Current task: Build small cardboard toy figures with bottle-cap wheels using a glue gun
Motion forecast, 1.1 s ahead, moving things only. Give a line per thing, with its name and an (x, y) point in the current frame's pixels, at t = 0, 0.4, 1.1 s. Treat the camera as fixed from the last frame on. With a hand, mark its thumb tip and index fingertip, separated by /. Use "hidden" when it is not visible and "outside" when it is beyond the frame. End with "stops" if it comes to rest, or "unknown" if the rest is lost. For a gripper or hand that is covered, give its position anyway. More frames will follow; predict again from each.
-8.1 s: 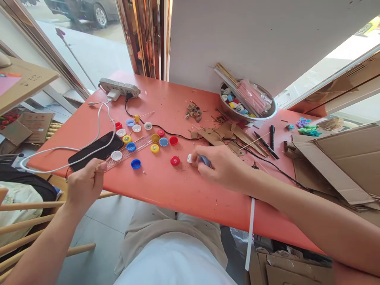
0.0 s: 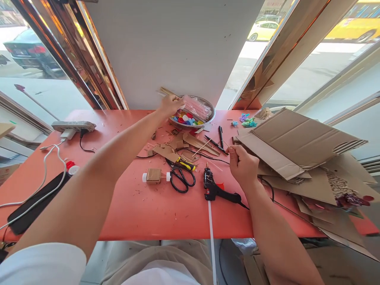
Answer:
left hand: (184, 102)/(181, 103) (186, 98)/(186, 105) (77, 171)/(83, 171)
right hand: (227, 146)/(225, 156) (239, 143)/(233, 152) (236, 143)/(240, 145)

